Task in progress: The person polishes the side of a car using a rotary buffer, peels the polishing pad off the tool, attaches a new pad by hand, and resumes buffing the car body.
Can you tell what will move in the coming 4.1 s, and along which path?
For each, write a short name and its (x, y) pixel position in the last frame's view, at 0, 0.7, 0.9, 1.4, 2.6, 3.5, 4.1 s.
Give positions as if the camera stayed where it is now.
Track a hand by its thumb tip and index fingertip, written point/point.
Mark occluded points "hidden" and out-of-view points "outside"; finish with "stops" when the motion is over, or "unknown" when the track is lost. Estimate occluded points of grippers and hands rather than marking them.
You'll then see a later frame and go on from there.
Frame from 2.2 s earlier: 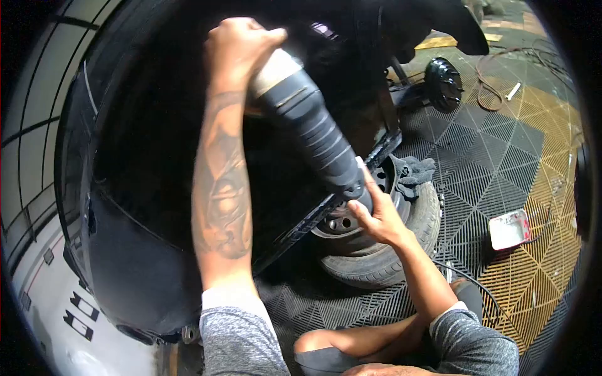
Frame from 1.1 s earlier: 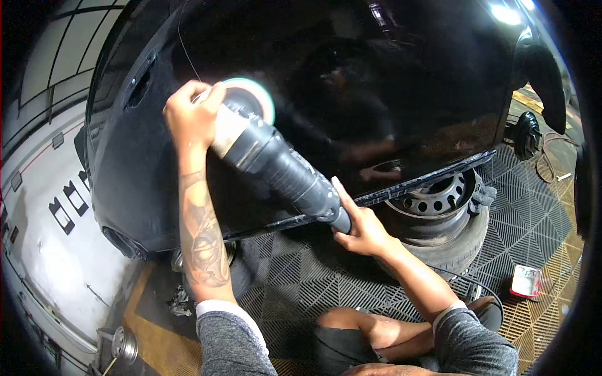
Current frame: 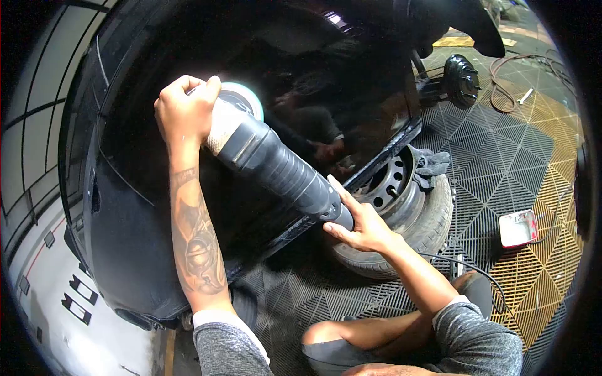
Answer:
black rotary buffer with green pad: (263, 156) (349, 106) (299, 137) (184, 226) (288, 121) (288, 143) (186, 225)
left hand: (214, 78)/(203, 89) (324, 22)/(307, 24) (256, 58)/(245, 65) (130, 191)/(130, 195) (245, 35)/(230, 47) (244, 69)/(233, 73) (129, 189)/(130, 193)
right hand: (327, 229)/(333, 175) (384, 202)/(380, 173) (354, 218)/(350, 199) (274, 260)/(258, 233) (345, 209)/(356, 157) (351, 220)/(341, 191) (270, 262)/(250, 225)

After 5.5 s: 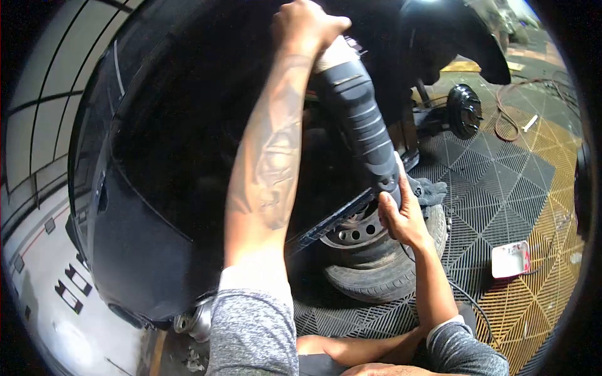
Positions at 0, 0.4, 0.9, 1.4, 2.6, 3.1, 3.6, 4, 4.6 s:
black rotary buffer with green pad: (356, 105) (281, 133) (164, 199) (159, 237) (379, 111) (318, 159) (214, 232) (185, 249) (268, 185)
left hand: (344, 19)/(324, 18) (250, 48)/(236, 51) (123, 147)/(123, 151) (117, 199)/(120, 203) (363, 31)/(344, 30) (297, 90)/(284, 86) (170, 195)/(168, 193) (142, 217)/(144, 220) (234, 115)/(228, 119)
right hand: (380, 197)/(394, 159) (329, 221)/(342, 176) (222, 253)/(219, 208) (213, 276)/(204, 235) (392, 208)/(400, 170) (360, 238)/(357, 219) (286, 277)/(276, 255) (257, 285)/(248, 265) (313, 257)/(319, 234)

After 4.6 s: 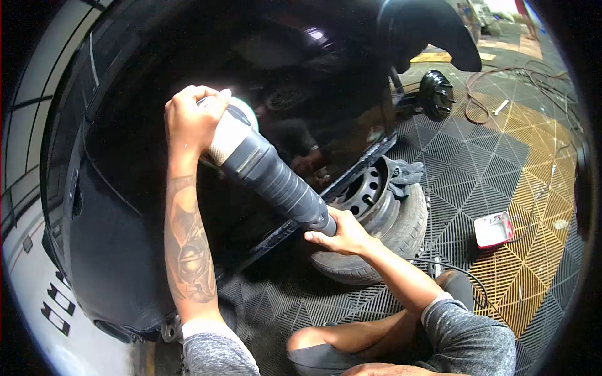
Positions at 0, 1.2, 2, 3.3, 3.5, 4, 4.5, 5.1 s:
black rotary buffer with green pad: (259, 163) (283, 139) (193, 228) (242, 174) (199, 207) (192, 243) (248, 188) (344, 126)
left hand: (224, 91)/(216, 97) (256, 67)/(245, 71) (139, 179)/(140, 184) (206, 108)/(199, 109) (154, 156)/(152, 158) (144, 208)/(143, 210) (209, 133)/(203, 132) (337, 56)/(327, 55)
right hand: (308, 237)/(310, 213) (333, 224)/(329, 204) (270, 272)/(262, 249) (307, 245)/(303, 226) (272, 263)/(265, 242) (268, 276)/(263, 260) (316, 249)/(308, 228) (365, 216)/(364, 204)

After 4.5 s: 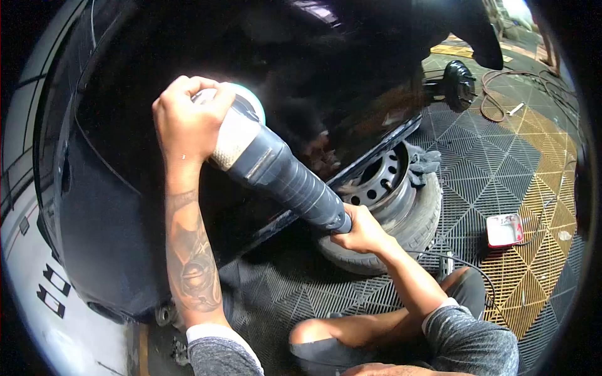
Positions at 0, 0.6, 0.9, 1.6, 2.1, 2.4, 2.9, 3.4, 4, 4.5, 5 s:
black rotary buffer with green pad: (264, 160) (380, 98) (319, 124) (200, 221) (287, 162) (351, 121) (310, 162) (181, 232) (265, 194) (384, 127) (289, 184)
left hand: (222, 88)/(215, 88) (382, 20)/(369, 18) (307, 40)/(293, 40) (143, 178)/(141, 179) (251, 89)/(242, 88) (346, 41)/(330, 36) (283, 86)/(267, 86) (124, 200)/(125, 199) (220, 137)/(212, 138) (393, 59)/(382, 53) (257, 120)/(247, 122)
right hand: (335, 236)/(326, 211) (390, 202)/(389, 189) (355, 224)/(351, 204) (288, 263)/(279, 240) (347, 236)/(339, 214) (376, 218)/(373, 197) (354, 234)/(350, 218) (268, 265)/(262, 244) (330, 250)/(322, 227) (384, 218)/(387, 211) (332, 246)/(331, 233)

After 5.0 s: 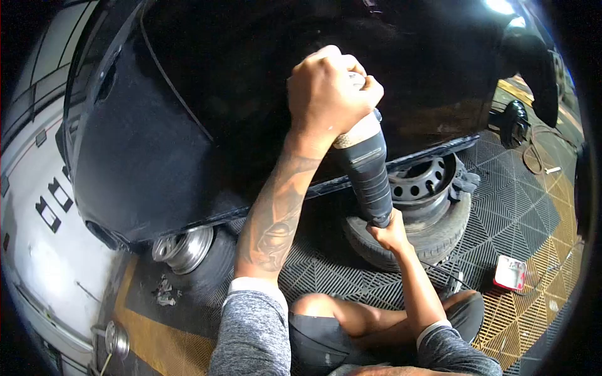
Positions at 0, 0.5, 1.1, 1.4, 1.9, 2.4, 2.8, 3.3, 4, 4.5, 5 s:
black rotary buffer with green pad: (360, 150) (248, 172) (385, 155) (447, 141) (349, 162) (220, 151) (220, 38) (454, 7) outside (178, 101) (284, 29)
left hand: (367, 77)/(356, 76) (203, 121)/(201, 121) (404, 92)/(391, 84) (477, 85)/(468, 79) (345, 99)/(336, 95) (165, 99)/(164, 99) outside unknown
right hand: (370, 226)/(371, 214) (310, 227)/(311, 207) (388, 229)/(389, 210) (415, 220)/(417, 211) (372, 229)/(373, 213) (298, 209)/(300, 189) (308, 133)/(306, 105) (477, 113)/(476, 106) (345, 85)/(345, 72) (261, 175)/(264, 152) (347, 142)/(375, 74)

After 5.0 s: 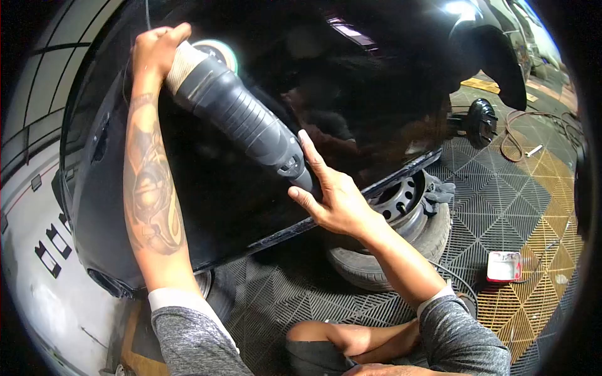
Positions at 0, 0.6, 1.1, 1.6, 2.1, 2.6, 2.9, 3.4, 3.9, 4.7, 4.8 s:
black rotary buffer with green pad: (230, 108) (353, 99) (238, 138) (189, 191) (263, 149) (375, 121) (313, 146) (193, 203) (256, 190) (345, 167) (311, 177)
left hand: (186, 29)/(180, 37) (349, 10)/(335, 8) (207, 49)/(199, 54) (147, 133)/(146, 137) (227, 68)/(218, 73) (383, 38)/(367, 32) (302, 62)/(289, 60) (156, 147)/(152, 147) (224, 126)/(216, 124) (342, 105)/(331, 97) (300, 117)/(287, 112)
right hand: (293, 194)/(309, 132) (369, 191)/(392, 151) (288, 218)/(304, 167) (253, 252)/(257, 205) (317, 230)/(331, 179) (380, 208)/(404, 168) (341, 229)/(359, 185) (254, 262)/(256, 216) (311, 256)/(319, 210) (358, 248)/(359, 235) (339, 253)/(341, 234)

